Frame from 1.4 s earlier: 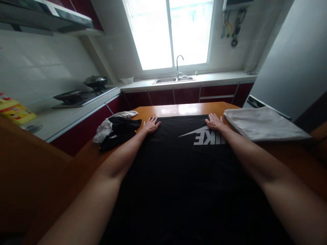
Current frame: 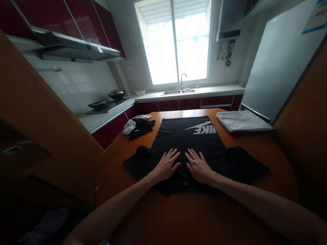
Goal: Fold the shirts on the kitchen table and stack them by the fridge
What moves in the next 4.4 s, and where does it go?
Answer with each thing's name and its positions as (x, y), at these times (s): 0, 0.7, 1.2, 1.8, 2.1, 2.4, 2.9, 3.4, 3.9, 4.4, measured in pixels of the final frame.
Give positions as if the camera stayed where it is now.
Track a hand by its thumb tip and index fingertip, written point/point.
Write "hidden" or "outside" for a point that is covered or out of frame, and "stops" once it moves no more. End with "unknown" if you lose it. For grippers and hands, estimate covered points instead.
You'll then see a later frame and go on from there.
left hand: (180, 163)/(181, 153) (178, 162)/(178, 152) (152, 149)/(150, 142) (135, 162)/(128, 161) (136, 160)/(133, 157) (144, 147)/(145, 138) (154, 145)/(158, 143) (165, 156)/(166, 147) (167, 156)/(167, 146) (168, 155)/(168, 147)
right hand: (187, 162)/(185, 151) (187, 163)/(186, 152) (187, 162)/(187, 153) (187, 163)/(186, 154) (186, 162)/(185, 155) (185, 162)/(184, 155) (184, 164)/(181, 159) (176, 184)/(169, 172) (175, 188)/(169, 176) (175, 189)/(168, 177)

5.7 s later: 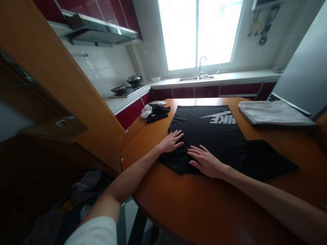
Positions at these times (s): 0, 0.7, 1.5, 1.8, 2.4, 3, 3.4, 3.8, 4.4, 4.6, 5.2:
left hand: (183, 143)/(185, 134) (177, 152)/(180, 142) (182, 139)/(179, 132) (182, 139)/(179, 131) (163, 133)/(168, 132) (183, 141)/(181, 133) (183, 141)/(181, 132) (182, 140)/(180, 132) (182, 140)/(180, 132) (182, 140)/(180, 132) (216, 161)/(223, 157)
right hand: (190, 162)/(185, 154) (189, 164)/(185, 156) (189, 164)/(185, 156) (189, 164)/(185, 156) (189, 163)/(184, 153) (189, 162)/(185, 155) (234, 131)/(232, 124) (279, 158)/(284, 158) (237, 138)/(230, 131) (250, 129)/(242, 126) (235, 136)/(239, 138)

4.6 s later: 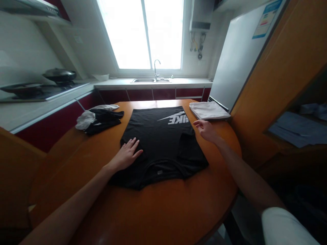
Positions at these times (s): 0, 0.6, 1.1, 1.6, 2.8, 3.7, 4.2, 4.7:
left hand: (141, 151)/(138, 142) (174, 165)/(180, 158) (187, 167)/(189, 157) (187, 163)/(189, 154) (193, 175)/(193, 161) (206, 195)/(207, 178) (207, 196)/(207, 179) (202, 173)/(199, 165)
right hand: (197, 127)/(192, 126) (189, 135)/(193, 136) (195, 129)/(194, 133) (186, 135)/(182, 133) (183, 141)/(183, 133) (180, 142)/(179, 134) (180, 142)/(180, 135) (182, 138)/(181, 132)

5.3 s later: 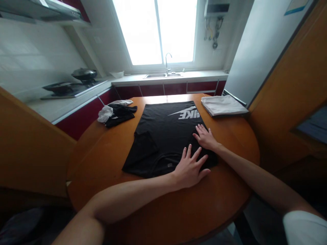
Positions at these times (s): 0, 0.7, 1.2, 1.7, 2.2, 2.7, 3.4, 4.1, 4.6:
left hand: (210, 171)/(208, 156) (220, 179)/(216, 162) (219, 179)/(217, 164) (215, 172)/(209, 153) (214, 171)/(210, 153) (202, 164)/(206, 155) (131, 175)/(136, 170) (126, 170)/(140, 162) (127, 170)/(132, 169)

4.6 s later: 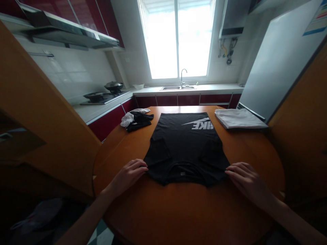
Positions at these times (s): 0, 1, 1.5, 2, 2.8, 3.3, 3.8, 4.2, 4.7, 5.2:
black Nike T-shirt: (184, 143) (184, 161) (184, 152) (183, 146) (184, 144) stops
left hand: (144, 171)/(148, 172) (134, 195)/(136, 199) (137, 163)/(138, 161) (152, 149)/(151, 149) (155, 142)/(155, 140) (169, 150)/(168, 142) (172, 150)/(172, 142) (173, 154)/(174, 145) (174, 154)/(175, 145) (166, 145)/(165, 138)
right hand: (232, 176)/(225, 174) (244, 198)/(242, 204) (234, 153)/(231, 154) (212, 143)/(213, 144) (211, 137)/(210, 138) (199, 146)/(201, 139) (218, 137)/(214, 129) (212, 144)/(210, 139) (215, 147)/(214, 142) (209, 143)/(207, 137)

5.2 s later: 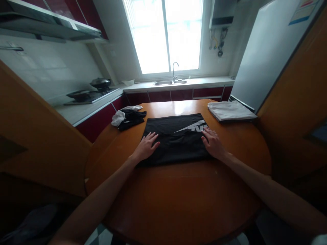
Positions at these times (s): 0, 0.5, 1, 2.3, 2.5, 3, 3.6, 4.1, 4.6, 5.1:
black Nike T-shirt: (177, 139) (178, 139) (177, 138) (177, 139) (177, 139) (177, 148) (179, 156) (178, 153) stops
left hand: (160, 142)/(159, 135) (161, 144)/(160, 136) (171, 153)/(173, 142) (135, 167)/(141, 164) (135, 167)/(140, 165) (118, 173)/(122, 172) (140, 144)/(141, 144) (143, 140)/(143, 141) (148, 138)/(147, 132) (179, 149)/(178, 140)
right hand: (202, 137)/(200, 131) (195, 138)/(194, 131) (186, 150)/(184, 139) (222, 155)/(217, 154) (222, 154)/(217, 155) (236, 159)/(233, 160) (210, 135)/(209, 135) (207, 132)/(206, 133) (204, 129)/(203, 127) (180, 147)/(180, 138)

